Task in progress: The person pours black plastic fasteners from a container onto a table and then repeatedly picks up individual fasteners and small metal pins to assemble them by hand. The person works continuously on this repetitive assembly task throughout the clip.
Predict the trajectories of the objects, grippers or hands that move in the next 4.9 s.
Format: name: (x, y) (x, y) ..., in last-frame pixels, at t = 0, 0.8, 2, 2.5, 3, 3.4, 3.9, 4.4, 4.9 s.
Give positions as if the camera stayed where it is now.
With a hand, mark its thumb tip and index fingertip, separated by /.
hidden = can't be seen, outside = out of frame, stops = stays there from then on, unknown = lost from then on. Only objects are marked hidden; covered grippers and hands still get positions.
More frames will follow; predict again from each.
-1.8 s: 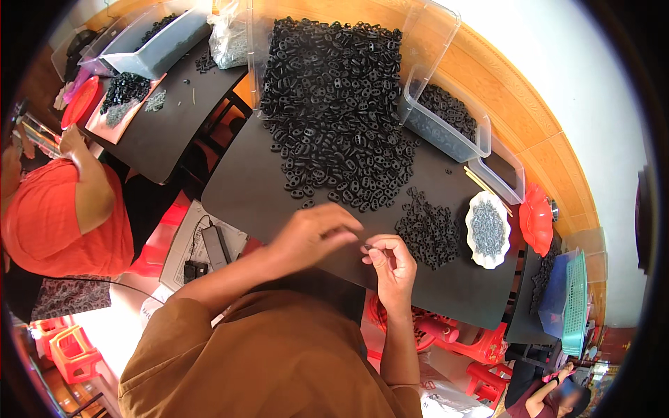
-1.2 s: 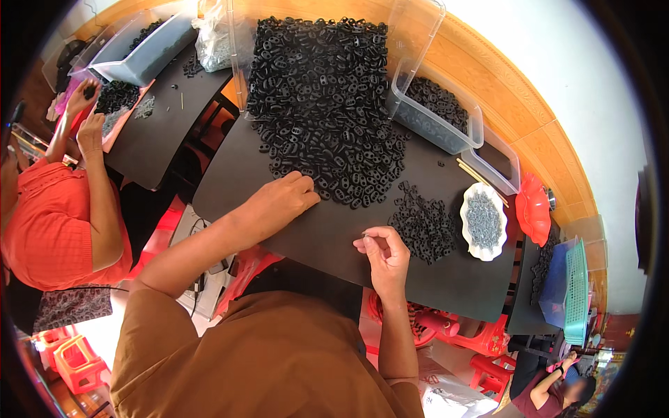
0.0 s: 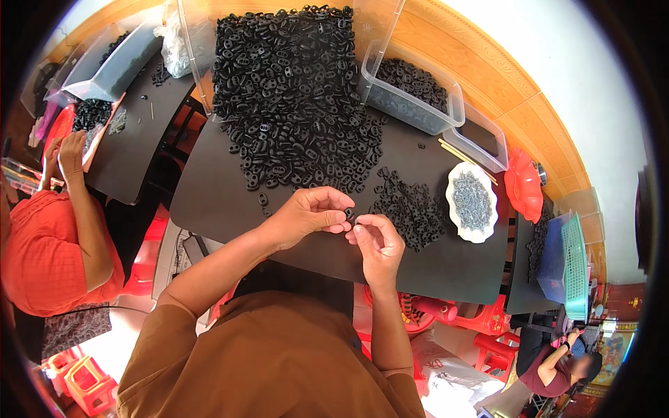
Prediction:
small black plastic insert: (353, 223) (350, 224) (349, 239) (347, 241) (347, 241) (347, 242) (354, 231) stops
black oval fastener shell: (348, 213) (346, 220) (343, 234) (343, 239) (343, 239) (343, 241) (350, 230) stops
left hand: (341, 212)/(350, 203) (342, 220)/(348, 213) (342, 239)/(345, 234) (342, 244)/(348, 237) (339, 242)/(345, 236) (339, 243)/(345, 237) (344, 233)/(347, 228) stops
right hand: (356, 227)/(357, 219) (350, 229)/(354, 222) (351, 240)/(355, 238) (351, 244)/(356, 243) (350, 244)/(353, 241) (350, 245)/(353, 243) (353, 236)/(362, 229) stops

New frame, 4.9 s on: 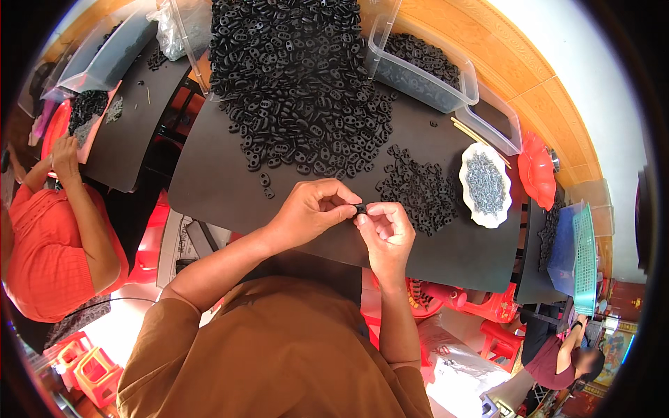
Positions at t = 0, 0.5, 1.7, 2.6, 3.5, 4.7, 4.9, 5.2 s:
small black plastic insert: hidden hidden hidden hidden hidden (449, 231) (469, 238) (473, 241)
left hand: (352, 210)/(356, 204) (351, 210)/(357, 205) (349, 223)/(355, 218) (350, 216)/(360, 206) (254, 192)/(255, 176) (384, 199)/(395, 190) (423, 193)/(434, 186) (472, 161)/(481, 150)
right hand: (360, 217)/(368, 211) (357, 218)/(366, 213) (362, 225)/(364, 224) (464, 86)/(466, 82) (286, 186)/(294, 177) (455, 232)/(457, 230) (471, 240)/(473, 239) (475, 244)/(478, 242)

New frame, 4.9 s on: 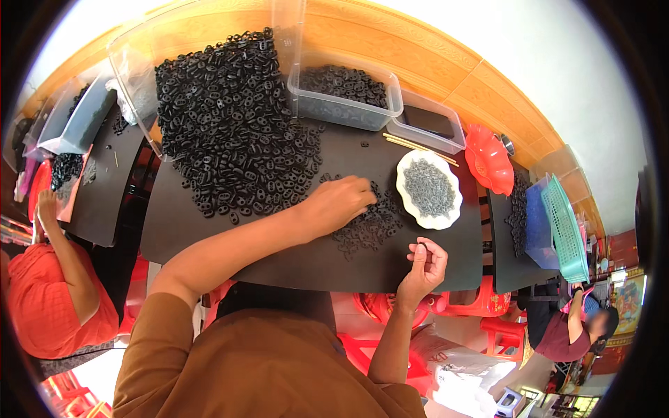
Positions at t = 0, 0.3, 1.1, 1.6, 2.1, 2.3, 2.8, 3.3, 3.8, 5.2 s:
white scalloped dish of metal pins: (429, 189) (429, 189) (429, 189) (429, 189) (429, 189) (429, 189) (428, 190) (426, 180) (414, 172) (355, 163)
left hand: (362, 211)/(372, 202) (410, 169)/(417, 156) (397, 158)/(397, 149) (387, 202)/(392, 183) (388, 211)/(396, 199) (371, 165)/(379, 155) (373, 185)/(383, 177) (380, 202)/(387, 199) (381, 213)/(386, 211) (309, 172)/(313, 164)
right hand: (421, 245)/(424, 243) (428, 247)/(430, 245) (435, 244)/(437, 242) (460, 228)/(457, 227) (457, 220)/(457, 217) (459, 218)/(458, 216) (454, 203)/(451, 216) (454, 194)/(448, 200) (445, 187)/(437, 193) (384, 189)/(388, 201)

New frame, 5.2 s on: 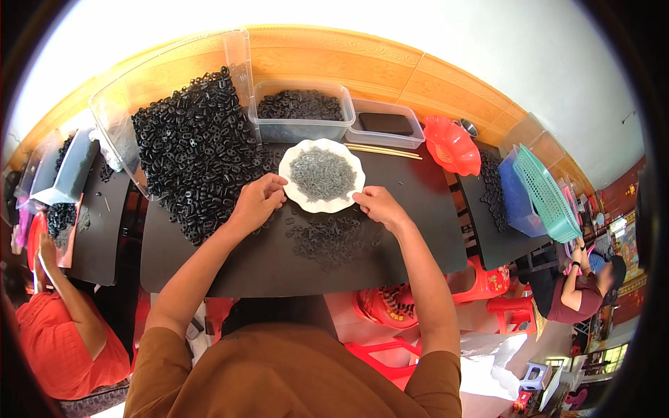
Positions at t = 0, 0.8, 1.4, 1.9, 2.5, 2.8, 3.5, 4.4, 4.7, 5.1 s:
small black plastic insert: hidden hidden hidden hidden hidden hidden (419, 219) (292, 237) (287, 238) (287, 242)
left hand: (281, 191)/(284, 184) (318, 266)/(325, 236) (375, 190)/(386, 181) (375, 188)/(378, 187) (382, 202)/(387, 198) (303, 237)/(316, 234) (285, 246)/(287, 242) (281, 244)/(280, 241) stops
right hand: (353, 195)/(359, 205) (394, 167)/(401, 168) (424, 176)/(421, 179) (414, 179)/(414, 182) (413, 202)/(411, 195) (422, 206)/(423, 199) (417, 223)/(419, 218) (295, 241)/(294, 233) (286, 240)/(287, 234) (287, 243)/(291, 238)

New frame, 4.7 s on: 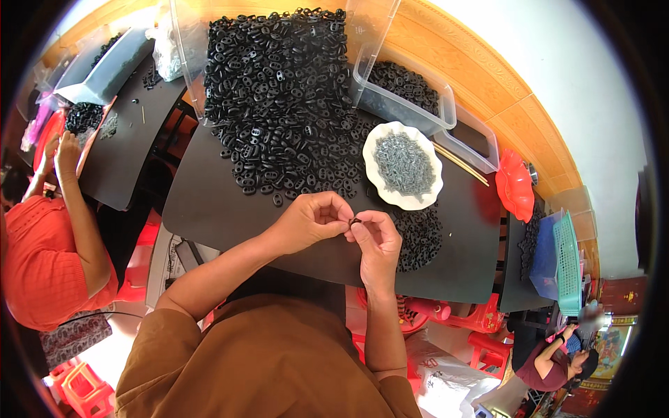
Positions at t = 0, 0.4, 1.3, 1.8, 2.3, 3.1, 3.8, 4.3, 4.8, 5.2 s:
black oval fastener shell: (277, 200) (277, 200) (277, 200) (277, 200) (277, 200) (334, 216) (346, 221) (346, 220) (344, 228) (351, 228)
left hand: (347, 224)/(347, 219) (346, 228)/(347, 222) (343, 222)/(342, 219) (342, 227)/(344, 226) (339, 230)/(345, 222) (330, 219)/(338, 209) (339, 221)/(349, 214) (338, 221)/(348, 213) (338, 229)/(346, 222) (345, 228)/(351, 225)
right hand: (355, 223)/(358, 216) (354, 227)/(360, 222) (352, 229)/(356, 223) (350, 231)/(351, 227) (355, 234)/(359, 231) (352, 231)/(354, 229) (355, 232)/(359, 231) (351, 233)/(357, 233) (359, 232)/(366, 231) (358, 229)/(362, 224)

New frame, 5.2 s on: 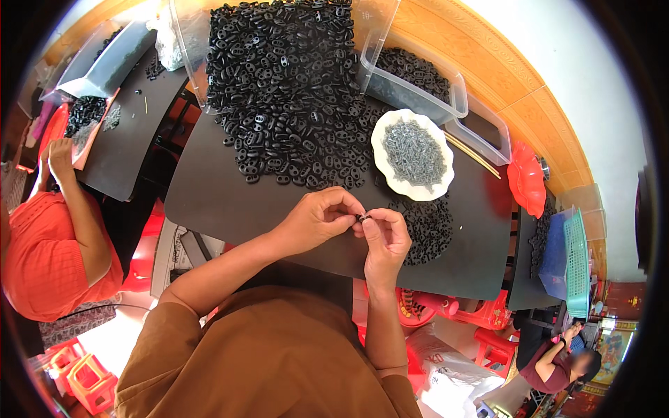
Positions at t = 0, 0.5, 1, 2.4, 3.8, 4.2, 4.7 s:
small black plastic insert: (364, 217) (363, 213) (361, 214) (349, 218) hidden hidden (346, 223)
black oval fastener shell: (359, 218) (358, 211) (343, 201) (345, 217) hidden hidden (343, 222)
left hand: (352, 219)/(359, 215) (352, 212)/(359, 204) (339, 205)/(350, 195) (338, 219)/(343, 213) (332, 227)/(335, 222) (333, 227)/(335, 222) (335, 222)/(342, 215)
right hand: (365, 220)/(370, 214) (367, 215)/(368, 209) (364, 217)/(365, 211) (343, 225)/(351, 221) (346, 228)/(348, 227) (348, 228)/(348, 227) (348, 228)/(351, 220)

